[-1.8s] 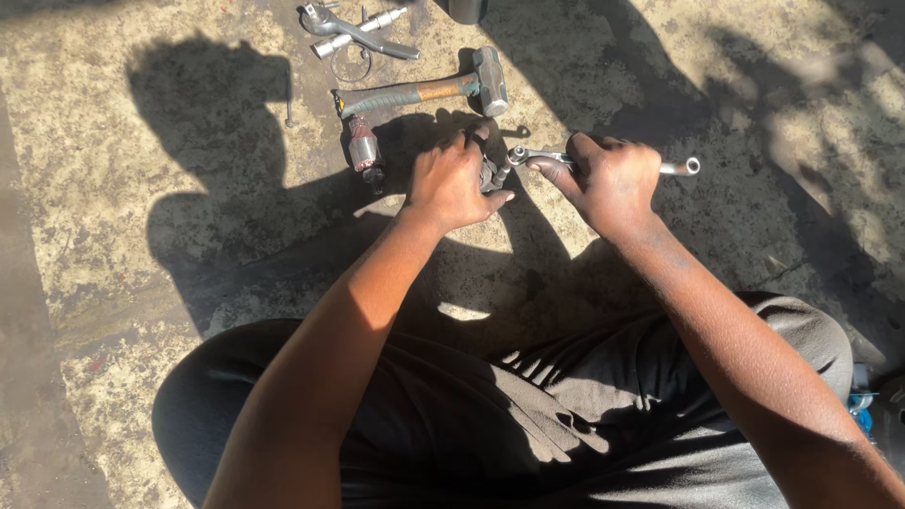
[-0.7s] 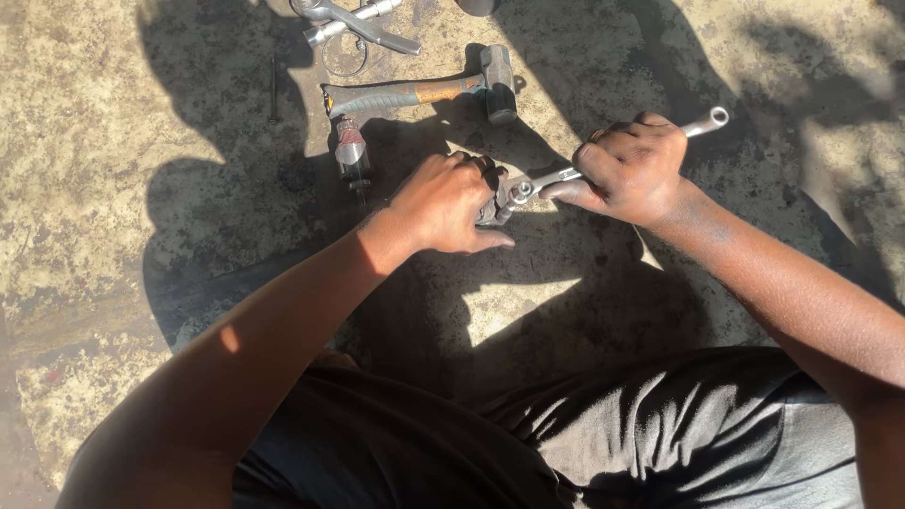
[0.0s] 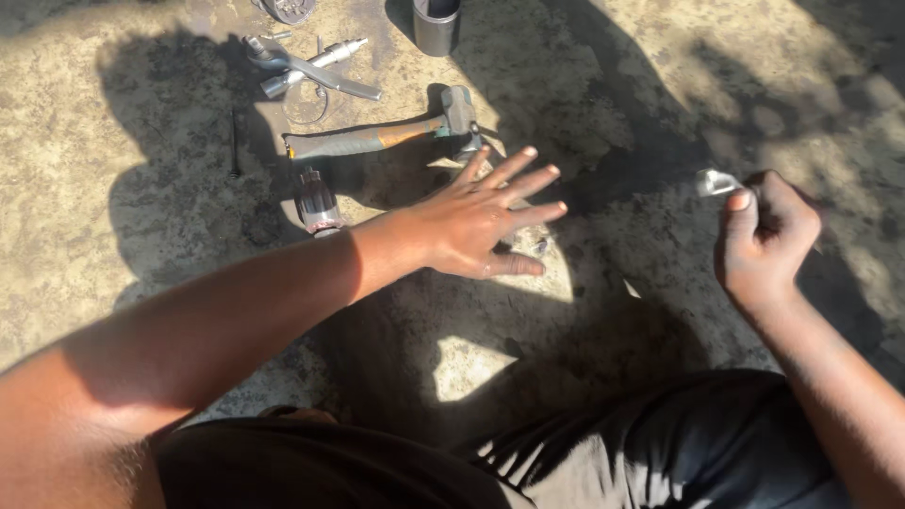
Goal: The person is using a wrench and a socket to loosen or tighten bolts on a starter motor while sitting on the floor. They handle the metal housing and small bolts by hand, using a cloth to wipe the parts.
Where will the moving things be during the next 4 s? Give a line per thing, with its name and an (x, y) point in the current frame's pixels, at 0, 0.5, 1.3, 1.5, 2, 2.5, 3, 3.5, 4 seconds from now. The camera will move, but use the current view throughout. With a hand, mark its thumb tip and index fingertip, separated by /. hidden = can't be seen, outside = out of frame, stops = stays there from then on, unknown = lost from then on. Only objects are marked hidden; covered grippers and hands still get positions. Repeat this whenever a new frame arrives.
silver offset ring wrench: (742, 205) (624, 284) (637, 306) (600, 312) stops
slim metal socket: (532, 258) (550, 238) (574, 239) (576, 242) (556, 219) (500, 213) (501, 216) (501, 223) (522, 207)
metal starter motor housing: (520, 240) (520, 240) (460, 240) (464, 239) (469, 232) (469, 225) stops
left hand: (537, 274)/(560, 209) (459, 230)/(478, 176) (454, 213)/(470, 170) (459, 211)/(475, 173) (463, 201)/(483, 165) (473, 196)/(467, 177) (476, 191)/(471, 181) (477, 206)/(467, 203) (479, 193)/(475, 191)
right hand: (741, 199)/(735, 231) (585, 246)/(597, 251) (602, 269)/(600, 263) (606, 263)/(610, 250) (561, 229)/(557, 212) (489, 217)/(515, 205) (497, 210)/(517, 193) (495, 228)/(510, 215) (520, 215)/(521, 204)

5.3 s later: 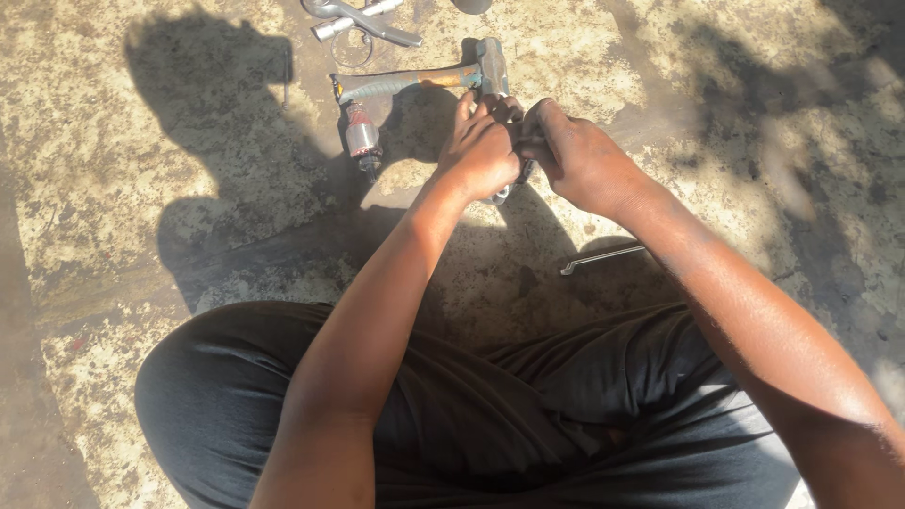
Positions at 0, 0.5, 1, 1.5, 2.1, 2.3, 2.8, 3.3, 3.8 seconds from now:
silver offset ring wrench: (619, 252) (619, 252) (619, 252) (615, 251) (661, 154) (665, 142) (663, 135) (646, 130) (657, 115)
slim metal socket: (526, 153) (548, 147) (550, 136) (547, 139) (537, 135) (529, 136) (521, 123) (528, 133) (532, 143)
left hand: (512, 153)/(522, 128) (516, 145)/(530, 140) (532, 164)/(536, 149) (539, 173)/(533, 157) (529, 172)/(526, 162) (524, 172)/(521, 163) (519, 162)/(521, 155) (523, 171)/(518, 162) (524, 176)/(519, 169)
right hand: (532, 153)/(535, 131) (549, 146)/(564, 137) (542, 139)/(559, 129) (598, 257)/(585, 235) (630, 155)/(626, 142) (613, 135)/(614, 130) (603, 115)/(606, 110) (583, 118)/(586, 110) (591, 125)/(588, 110)

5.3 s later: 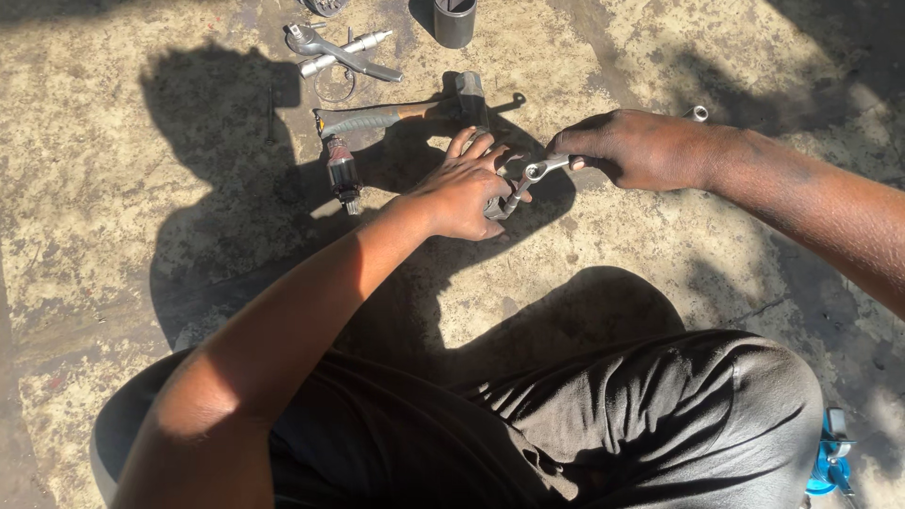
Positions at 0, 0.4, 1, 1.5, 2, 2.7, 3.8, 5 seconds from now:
silver offset ring wrench: (618, 143) (613, 128) (547, 104) (536, 117) (538, 112) (533, 109) (460, 200) (552, 252)
slim metal socket: (519, 191) (526, 202) hidden hidden hidden (528, 207) hidden (523, 181)
metal starter motor housing: (501, 195) (494, 208) (504, 209) (499, 203) (506, 199) (505, 211) (498, 226) (486, 208)
left hand: (495, 236)/(521, 208) (497, 202)/(535, 200) (518, 208)/(535, 184) (530, 232)/(565, 207) (526, 220)/(519, 202) (508, 204)/(497, 209) (521, 221)/(538, 197) (493, 192)/(510, 170)
right hand: (598, 182)/(542, 152) (604, 164)/(541, 171) (578, 167)/(545, 174) (563, 186)/(538, 169) (528, 146)/(533, 122) (538, 140)/(533, 132) (548, 240)/(521, 215) (537, 187)/(554, 181)

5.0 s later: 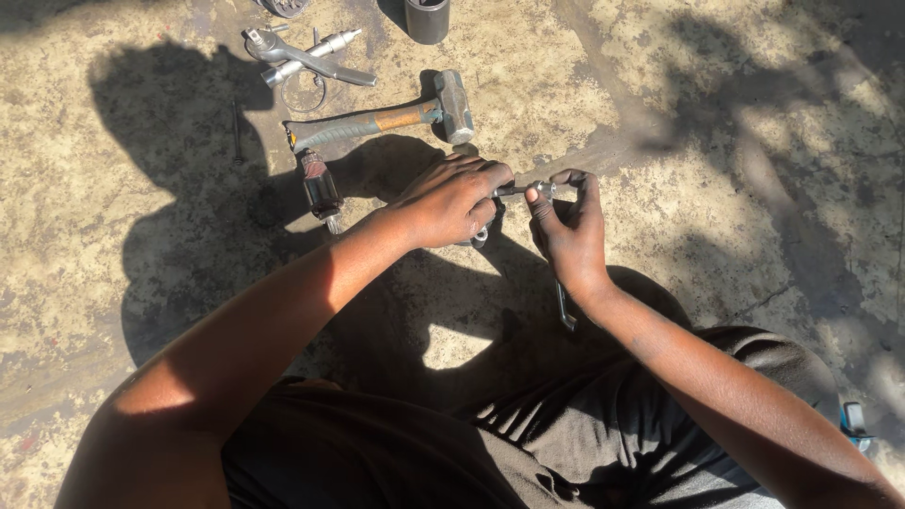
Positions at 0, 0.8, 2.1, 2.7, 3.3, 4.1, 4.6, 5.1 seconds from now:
silver offset ring wrench: (556, 262) (619, 231) (624, 172) (612, 169) (609, 171) (594, 222) (594, 155) (630, 217)
slim metal socket: (518, 188) (521, 199) (530, 223) (526, 233) (512, 216) (513, 224) (513, 228) (517, 204)
metal starter motor housing: (481, 219) (476, 224) (490, 241) (490, 249) (475, 232) (493, 195) (490, 214) (491, 214)
left hand: (486, 202)/(502, 177) (492, 194)/(505, 159) (543, 216)/(528, 226) (542, 218)/(526, 243) (522, 189)/(507, 195) (503, 157)/(482, 189) (500, 201)/(494, 196) (502, 198)/(491, 183)
right hand: (533, 194)/(550, 184) (538, 193)/(549, 181) (551, 230)/(541, 209) (542, 238)/(540, 211) (537, 204)/(539, 177) (508, 163)/(532, 168) (551, 219)/(523, 205) (537, 214)/(540, 197)

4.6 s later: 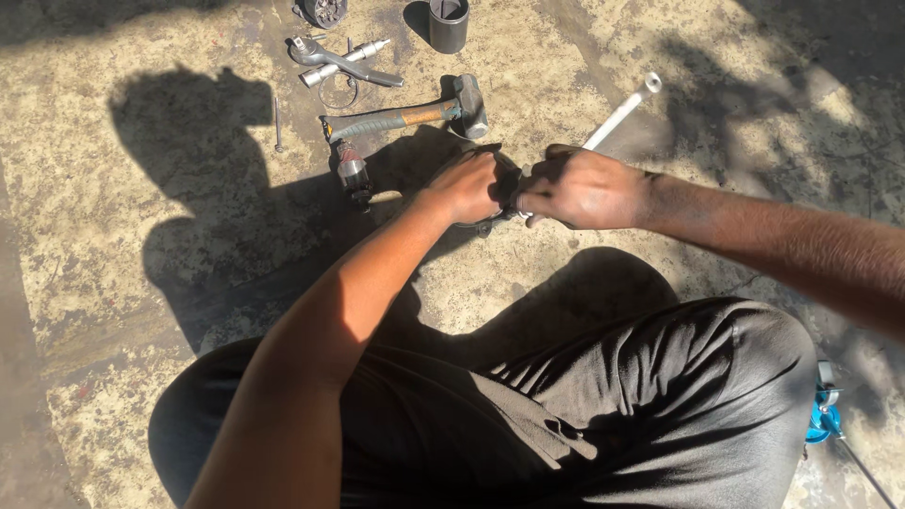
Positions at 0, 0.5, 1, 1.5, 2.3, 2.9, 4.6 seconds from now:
silver offset ring wrench: (588, 146) (620, 199) (641, 185) (632, 181) (618, 176) (523, 93) (528, 125)
slim metal socket: (515, 212) (519, 189) (529, 181) (529, 177) (521, 183) hidden hidden
metal starter motor housing: (493, 202) (494, 205) (503, 201) (506, 199) (502, 201) (490, 221) (497, 222)
left hand: (502, 190)/(497, 187) (505, 190)/(494, 176) (507, 168)/(497, 186) (499, 188)/(473, 128) (509, 178)/(497, 173) (523, 195)/(537, 176) (521, 207)/(520, 202)
right hand: (549, 204)/(524, 192) (537, 197)/(539, 183) (542, 170)/(559, 163) (537, 159)/(555, 175) (547, 190)/(546, 171) (578, 182)/(528, 184) (561, 202)/(538, 200)

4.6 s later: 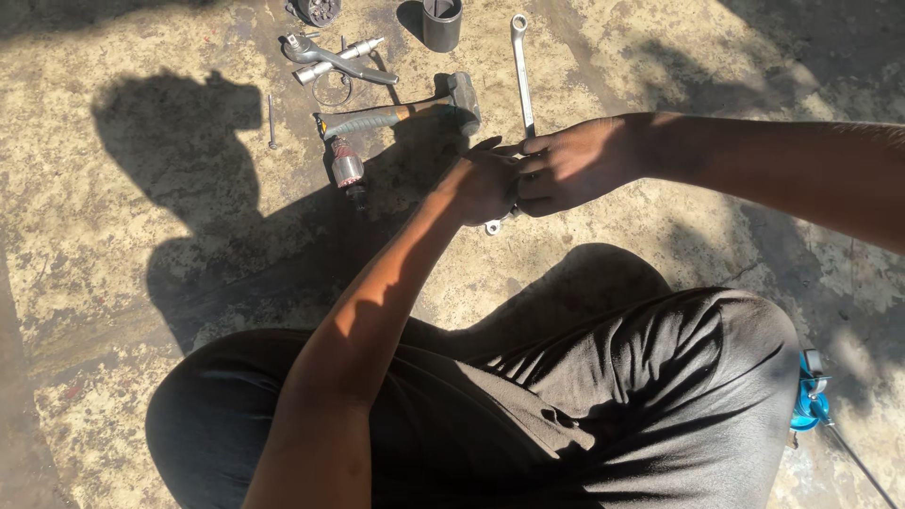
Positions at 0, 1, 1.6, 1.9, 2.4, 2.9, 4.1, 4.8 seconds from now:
silver offset ring wrench: (527, 113) (634, 204) (617, 203) (617, 114) (547, 99) (690, 132) (648, 222) (648, 222)
slim metal socket: hidden (537, 161) (535, 165) (535, 175) (559, 171) (582, 167) (551, 199) (549, 178)
metal starter motor housing: (496, 206) (503, 194) (510, 190) (508, 191) (513, 191) (510, 195) (484, 175) (472, 210)
left hand: (519, 192)/(519, 188) (515, 153)/(504, 76) (523, 152)/(505, 108) (518, 147)/(507, 121) (538, 177)/(546, 152) (518, 169)/(527, 179) (458, 141)/(468, 130) (437, 216)/(448, 180)
right hand: (557, 187)/(536, 186) (546, 148)/(562, 151) (538, 145)/(560, 154) (563, 162)/(553, 158) (581, 181)/(551, 181) (633, 185)/(606, 164) (572, 206)/(574, 183) (554, 186)/(561, 175)

